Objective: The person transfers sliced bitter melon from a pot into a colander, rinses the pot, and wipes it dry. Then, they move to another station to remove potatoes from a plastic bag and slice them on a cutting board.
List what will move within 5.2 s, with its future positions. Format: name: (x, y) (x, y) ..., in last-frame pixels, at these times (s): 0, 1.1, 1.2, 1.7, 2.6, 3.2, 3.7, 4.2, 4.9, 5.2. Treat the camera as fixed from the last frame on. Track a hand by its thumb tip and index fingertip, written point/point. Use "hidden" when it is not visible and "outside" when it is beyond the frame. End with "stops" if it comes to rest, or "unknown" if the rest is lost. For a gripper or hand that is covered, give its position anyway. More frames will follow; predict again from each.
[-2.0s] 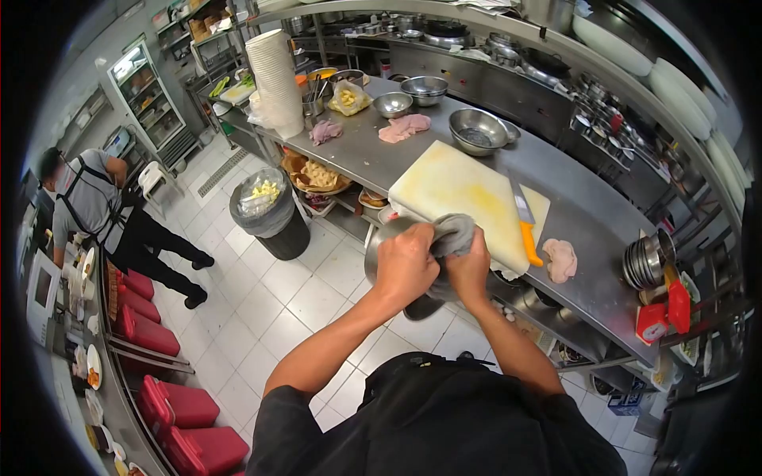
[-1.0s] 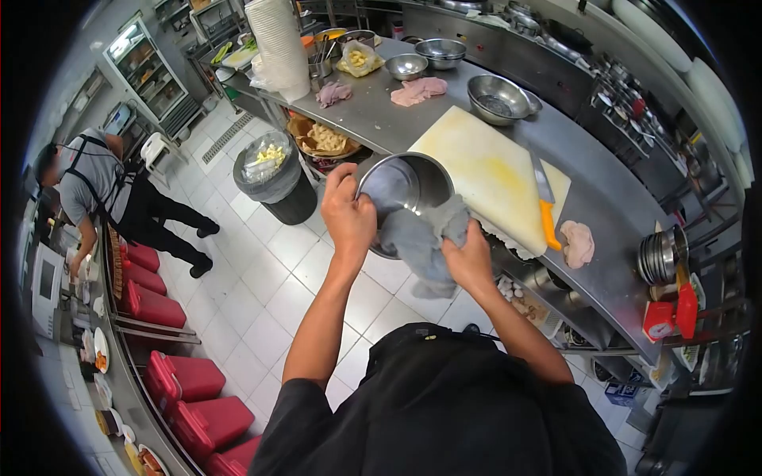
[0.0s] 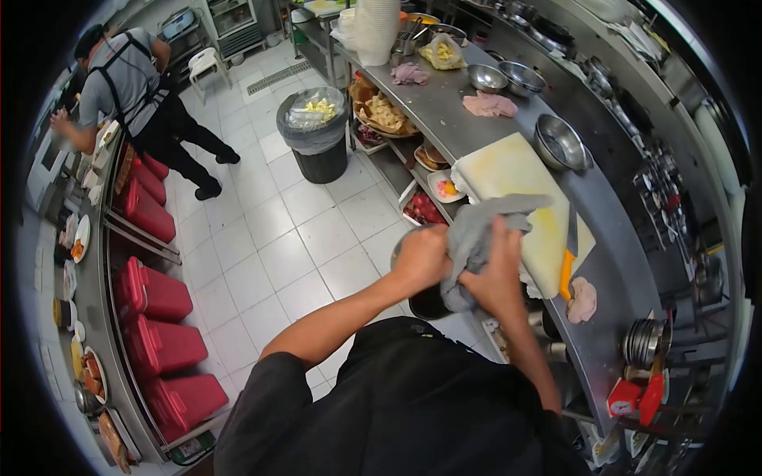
stainless steel pot: (426, 276) (384, 143) (375, 142) (340, 146) (299, 85) (308, 63) (324, 56) (340, 49) (319, 26) (327, 46)
grey towel: (479, 242) (371, 198) (362, 203) (346, 187) (293, 97) (351, 70) (487, 39) hidden hidden hidden
left hand: (442, 254)/(445, 249) (349, 163)/(348, 172) (341, 156)/(341, 163) (316, 168)/(314, 168) (272, 91)/(268, 90) (290, 56)/(293, 55) unknown
right hand: (472, 262)/(491, 221) (372, 192)/(364, 185) (365, 196)/(354, 193) (321, 186)/(319, 181) (288, 100)/(290, 102) (349, 65)/(358, 66) unknown

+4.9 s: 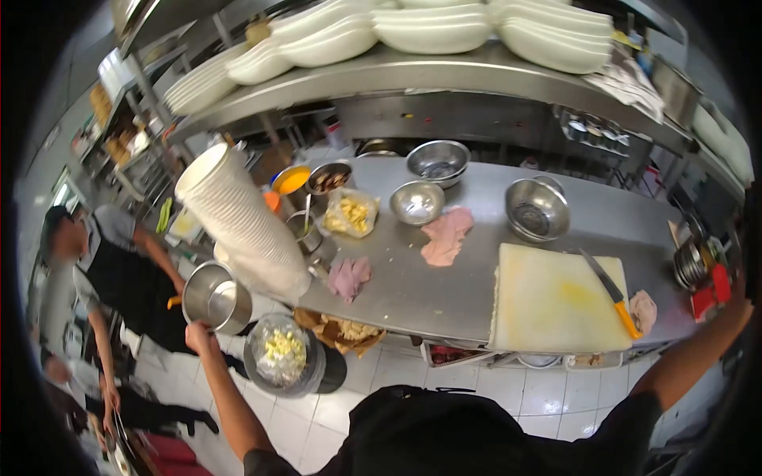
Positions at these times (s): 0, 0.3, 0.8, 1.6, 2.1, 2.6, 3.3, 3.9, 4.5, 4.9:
stainless steel pot: (217, 299) (245, 314) (220, 305) (236, 312) (245, 315) (236, 313) hidden hidden hidden hidden
light pink cloth: (446, 237) (446, 237) (446, 237) (446, 237) (446, 237) (446, 237) (446, 237) (445, 237) (437, 253) (425, 257)
left hand: (199, 323)/(199, 323) (228, 339)/(228, 336) (215, 333)/(213, 331) (231, 338)/(228, 337) (238, 343)/(235, 341) (226, 337)/(223, 341) (295, 388)/(291, 392) (322, 467)/(314, 457) (356, 304)/(344, 288) (357, 295)/(346, 279)

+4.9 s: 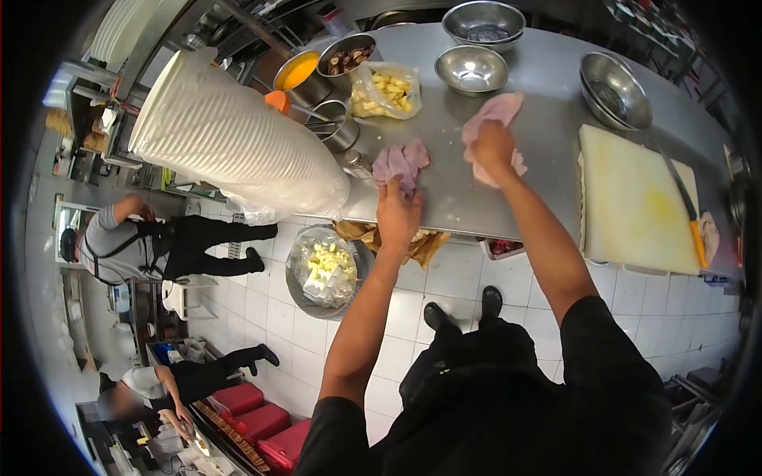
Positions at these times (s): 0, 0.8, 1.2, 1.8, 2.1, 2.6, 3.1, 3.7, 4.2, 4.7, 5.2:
light pink cloth: (493, 137) (476, 160) (541, 177) (327, 302) (433, 190) (492, 154) (492, 154) (492, 154) (497, 156) (452, 132) (443, 134)
clear plastic bag of peeled potatoes: (385, 92) (385, 92) (385, 92) (385, 92) (385, 92) (385, 92) (376, 82) (431, 105) (531, 126) (541, 133) (556, 165)
left hand: (418, 197)/(399, 177) (389, 315)/(382, 303) (364, 372)/(359, 367) (338, 344)/(335, 337) (342, 345)/(339, 339) (383, 221)/(378, 213) (426, 136)/(409, 130) (393, 64)/(399, 86) (544, 221)/(558, 196) (464, 174)/(465, 157) (550, 166)/(528, 151)
right hand: (477, 141)/(484, 129) (472, 166)/(457, 145) (537, 183)/(545, 157) (326, 300)/(317, 287) (431, 198)/(442, 162) (414, 96)/(434, 87) (406, 70)/(411, 72) (428, 72)/(442, 71) (570, 61)/(573, 66) (588, 124)/(589, 125) (576, 205)/(588, 206)

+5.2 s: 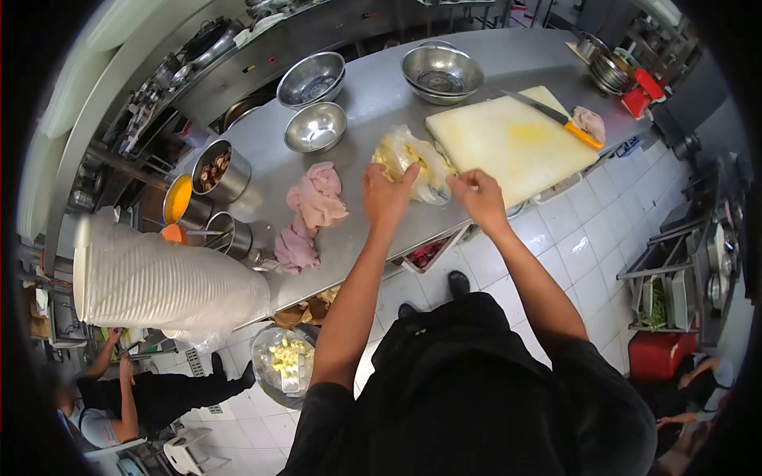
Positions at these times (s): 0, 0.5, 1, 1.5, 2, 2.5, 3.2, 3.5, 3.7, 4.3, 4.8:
clear plastic bag of peeled potatoes: (412, 167) (409, 168) (417, 155) (411, 156) (386, 164) (386, 164) (388, 166) (389, 165) (391, 165) (382, 154) (387, 159)
orange-handled chef's knife: (557, 118) (557, 118) (557, 118) (554, 118) (560, 140) (552, 179) (530, 190) (533, 184) (535, 183) (540, 184) (533, 195)
left hand: (408, 171)/(385, 170) (367, 191)/(362, 186) (411, 179)/(409, 168) (430, 179)/(425, 151) (397, 186)/(385, 160) (411, 187)/(410, 170) (416, 183)/(404, 171) (416, 182)/(402, 172) (416, 182)/(403, 175) (394, 169)/(378, 166) (400, 164)/(396, 170)
right hand: (447, 185)/(459, 180) (445, 165)/(434, 152) (429, 128)/(419, 126) (572, 125)/(573, 111) (576, 163)/(576, 143) (556, 199)/(559, 189) (542, 211)/(543, 196) (550, 206)/(544, 188) (553, 202)/(545, 187) (559, 200)/(551, 191) (550, 210)/(547, 210)

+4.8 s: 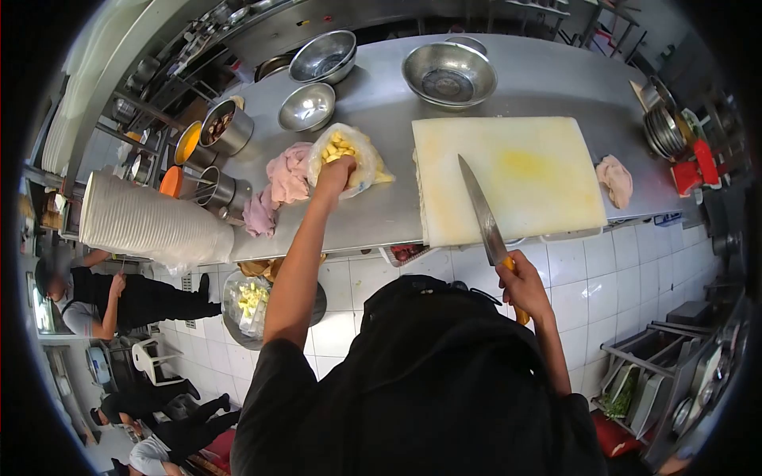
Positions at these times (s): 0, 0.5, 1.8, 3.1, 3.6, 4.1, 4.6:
peeled potato piece: hidden hidden (348, 173) (449, 186) (438, 189) (454, 193) (468, 202)
left hand: (358, 166)/(357, 170) (358, 181)/(356, 174) (340, 180)/(341, 166) (460, 197)/(459, 185) (442, 195)/(433, 180) (450, 195)/(448, 185) (463, 203)/(461, 195)
right hand: (499, 267)/(501, 264) (496, 265)/(498, 264) (498, 258)/(498, 235) (503, 257)/(503, 231) (500, 258)/(506, 237) (499, 261)/(505, 244) (504, 268)/(510, 256)

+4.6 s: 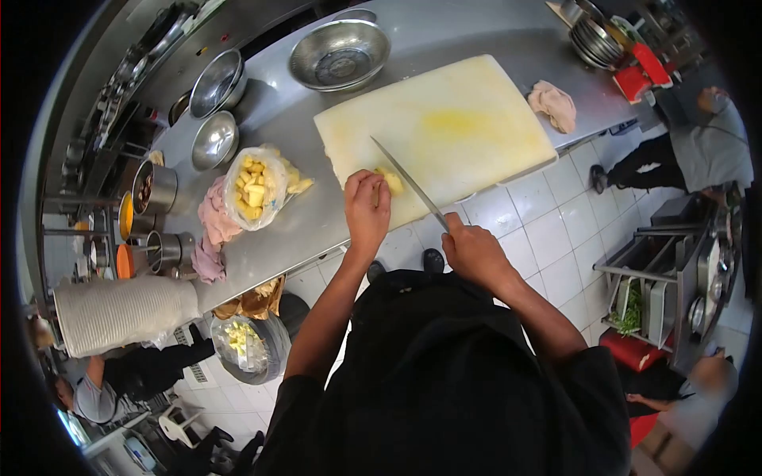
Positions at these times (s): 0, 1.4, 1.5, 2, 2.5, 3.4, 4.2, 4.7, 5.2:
orange-handled chef's knife: (435, 212) (465, 238) (465, 239) (466, 240) (443, 215) (458, 227) (456, 229) (441, 220) (453, 225)
right hand: (448, 239)/(452, 224) (486, 269)/(486, 252) (487, 270)/(486, 251) (488, 271)/(487, 251) (461, 241)/(461, 228) (476, 256)/(478, 241) (475, 258)/(476, 243) (458, 250)/(459, 233) (470, 252)/(470, 236)

